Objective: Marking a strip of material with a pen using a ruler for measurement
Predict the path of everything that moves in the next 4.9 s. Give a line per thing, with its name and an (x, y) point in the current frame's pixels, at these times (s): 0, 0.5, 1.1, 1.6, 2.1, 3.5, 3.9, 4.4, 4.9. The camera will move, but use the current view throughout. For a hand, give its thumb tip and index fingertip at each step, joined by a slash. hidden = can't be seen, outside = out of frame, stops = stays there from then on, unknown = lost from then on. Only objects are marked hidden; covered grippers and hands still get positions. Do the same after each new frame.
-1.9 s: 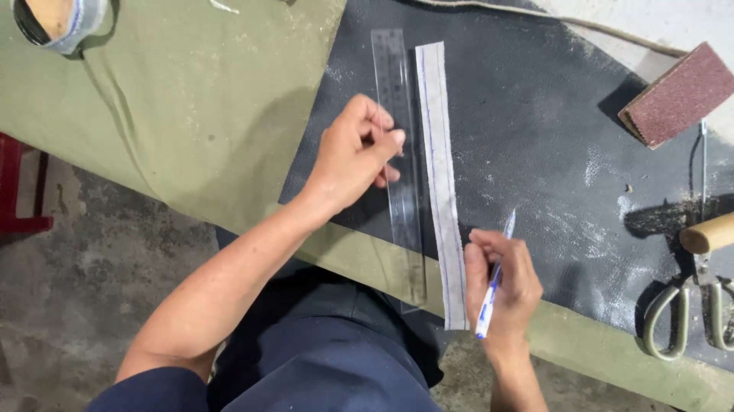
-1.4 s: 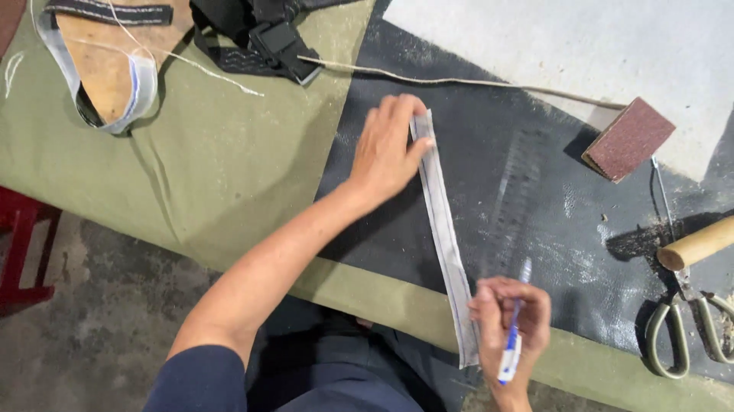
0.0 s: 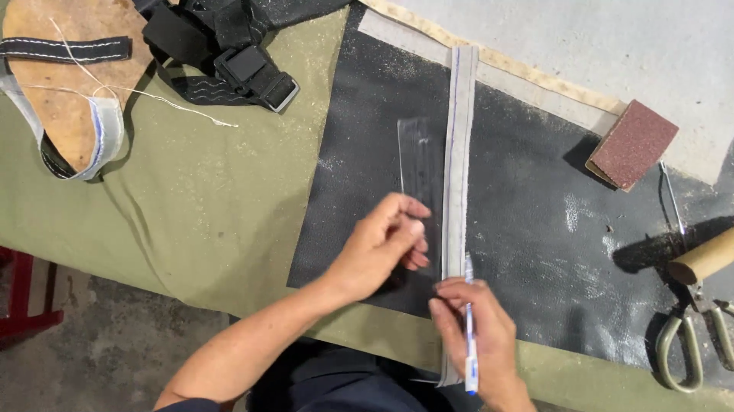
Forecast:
clear plastic ruler: (422, 246) (346, 177) (341, 164) (340, 164) (341, 164) (341, 223) (341, 222) (330, 228) (430, 230)
blue and white pen: (470, 324) (566, 270) (560, 266) (556, 265) (555, 263) (593, 281) (587, 277) (581, 276) (571, 280)
left hand: (417, 227)/(425, 219) (387, 169)/(399, 159) (391, 160)/(399, 155) (391, 161)/(398, 158) (391, 161)/(398, 157) (391, 218)/(396, 207) (391, 221)/(396, 210) (385, 216)/(392, 205) (429, 199)/(429, 192)
right hand: (435, 303)/(440, 294) (567, 235)/(526, 217) (551, 229)/(521, 220) (550, 230)/(520, 221) (545, 228)/(517, 220) (585, 245)/(551, 229) (579, 241)/(546, 224) (571, 236)/(537, 222) (555, 239)/(526, 228)

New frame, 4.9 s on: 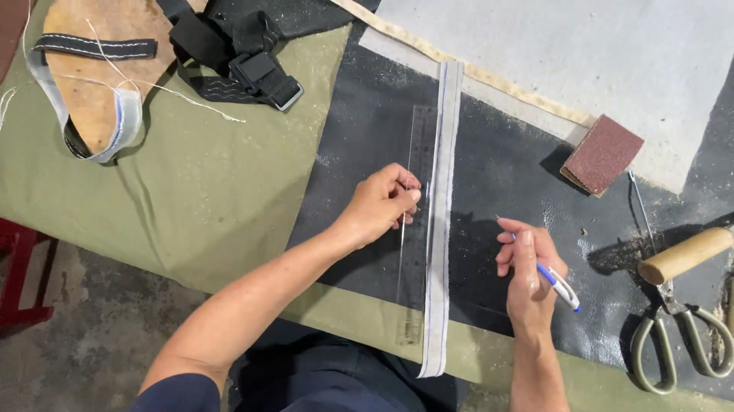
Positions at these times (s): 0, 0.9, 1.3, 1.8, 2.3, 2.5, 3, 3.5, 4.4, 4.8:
clear plastic ruler: (415, 224) (428, 237) (427, 235) (429, 233) (429, 232) (429, 233) (428, 233) (428, 233) (422, 243) (421, 243)
blue and white pen: (542, 270) (520, 247) (490, 199) (470, 195) (460, 211) (466, 222) (460, 213) (477, 257) (486, 237) (482, 235)
left hand: (416, 195)/(416, 189) (425, 205)/(422, 204) (427, 204)/(423, 203) (427, 203)/(424, 204) (424, 198)/(423, 197) (424, 197)/(420, 195) (424, 198)/(421, 195) (423, 200)/(416, 201) (422, 215)/(416, 215) (422, 214)/(417, 215)
right hand: (527, 232)/(503, 224) (496, 207)/(473, 206) (465, 169)/(467, 169) (446, 168)/(451, 160) (444, 180)/(442, 176) (446, 190)/(444, 188) (445, 184)/(442, 183) (449, 225)/(450, 225) (465, 220)/(465, 211) (459, 215)/(458, 207)

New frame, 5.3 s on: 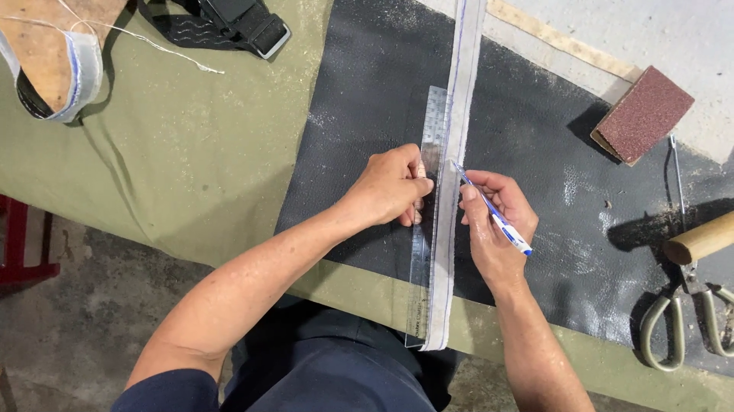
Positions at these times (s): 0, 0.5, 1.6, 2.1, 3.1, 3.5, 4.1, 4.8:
clear plastic ruler: (425, 215) (424, 218) (428, 219) (428, 219) (425, 238) (425, 247) stops
blue and white pen: (492, 209) (492, 209) (480, 206) (467, 210) (504, 264) (500, 251) (488, 233) (480, 222)
left hand: (428, 185)/(424, 186) (429, 185)/(423, 186) (429, 182)/(425, 185) (428, 183)/(424, 175) (425, 205)/(419, 206) (426, 215)/(421, 217) stops
right hand: (468, 187)/(469, 176) (469, 187)/(470, 175) (465, 181)/(463, 171) (455, 182)/(450, 173) (483, 237)/(476, 232) (480, 222)/(474, 218) (469, 208)/(467, 200) (461, 193)/(461, 188)

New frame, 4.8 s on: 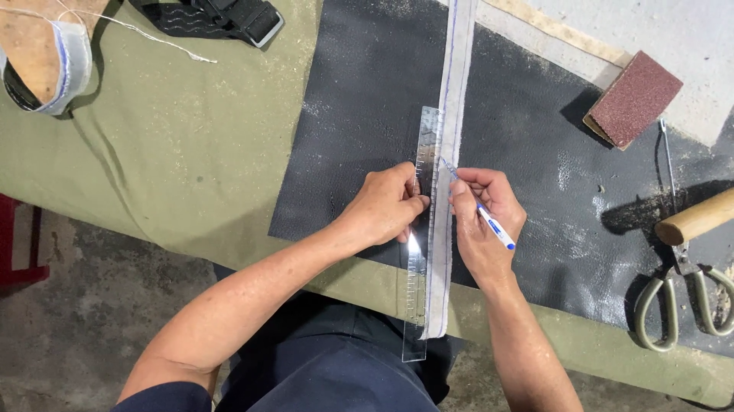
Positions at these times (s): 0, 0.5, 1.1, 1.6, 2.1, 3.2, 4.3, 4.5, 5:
clear plastic ruler: (421, 233) (423, 234) (423, 232) (422, 232) (481, 232) (504, 247) (325, 145) (326, 143) (316, 139)
pale material strip with blue lines: (447, 162) (447, 162) (447, 162) (447, 162) (447, 162) hidden (445, 112) stops
blue and white pen: (478, 207) (468, 216) (457, 249) (458, 279) (485, 290) (513, 302) (506, 253) stops
left hand: (423, 198)/(420, 201) (425, 199)/(421, 201) (423, 197)/(416, 201) (422, 198)/(416, 201) (462, 187)/(449, 190) unknown
right hand: (459, 178)/(459, 173) (455, 185)/(451, 180) (445, 215)/(439, 211) (445, 244)/(439, 242) (461, 273)/(470, 271) (493, 279)/(498, 281) (492, 231)/(496, 230) (489, 230)/(494, 229) (485, 228)/(489, 227)

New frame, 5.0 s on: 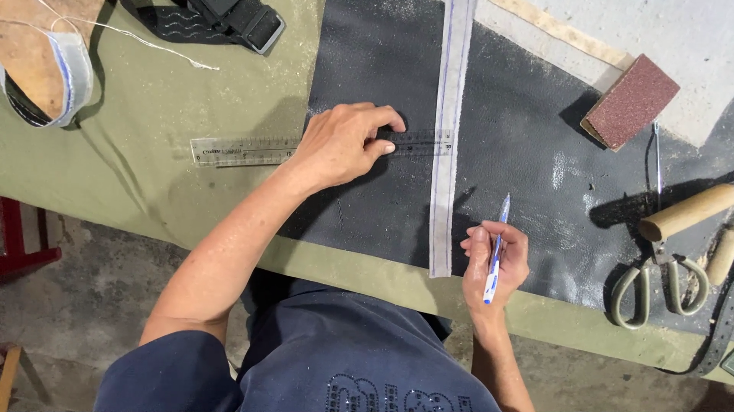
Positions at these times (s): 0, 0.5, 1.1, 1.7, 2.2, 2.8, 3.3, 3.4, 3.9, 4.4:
clear plastic ruler: (323, 148) (312, 159) (330, 189) (326, 188) (326, 188) (326, 188) (327, 184) (340, 175) (424, 196) (429, 201)
blue and white pen: (498, 250) (496, 249) (495, 249) (495, 252) (473, 244) (470, 243) (502, 257) (504, 256) (509, 253) (506, 246)
left hand: (386, 146)/(398, 132) (386, 156)/(399, 143) (388, 185)/(399, 172) (387, 186)/(398, 173) (387, 185)/(397, 173) (386, 185)/(397, 172) (375, 171)/(385, 145) (367, 161)/(375, 125) (423, 172)/(420, 165) (429, 173)/(423, 168)
right hand: (483, 228)/(486, 227) (484, 229)/(486, 226) (483, 230)/(483, 225) (484, 229)/(469, 214) (457, 218)/(452, 211) (454, 215)/(449, 211) (491, 231)/(484, 226) (494, 230)/(488, 225) (499, 228)/(492, 221) (492, 222)/(485, 216)

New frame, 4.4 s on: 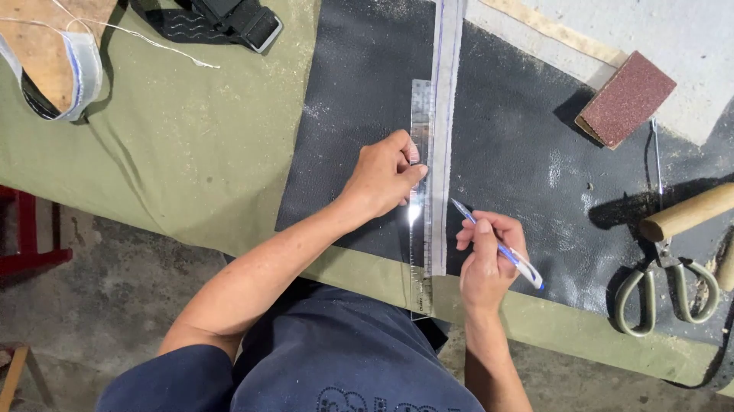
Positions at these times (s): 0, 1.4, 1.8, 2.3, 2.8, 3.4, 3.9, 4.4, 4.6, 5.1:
blue and white pen: (499, 244) (462, 207) (455, 212) (457, 225) (471, 252) (462, 236) (456, 231) (454, 236) (453, 247) (473, 265)
right hand: (484, 219)/(478, 214) (447, 176)/(447, 178) (443, 179)/(441, 184) (443, 191)/(441, 196) (459, 225)/(456, 226) (449, 205)/(450, 206) (445, 204)/(444, 207) (446, 202)/(442, 206) (445, 215)/(440, 220) (463, 237)/(456, 235)

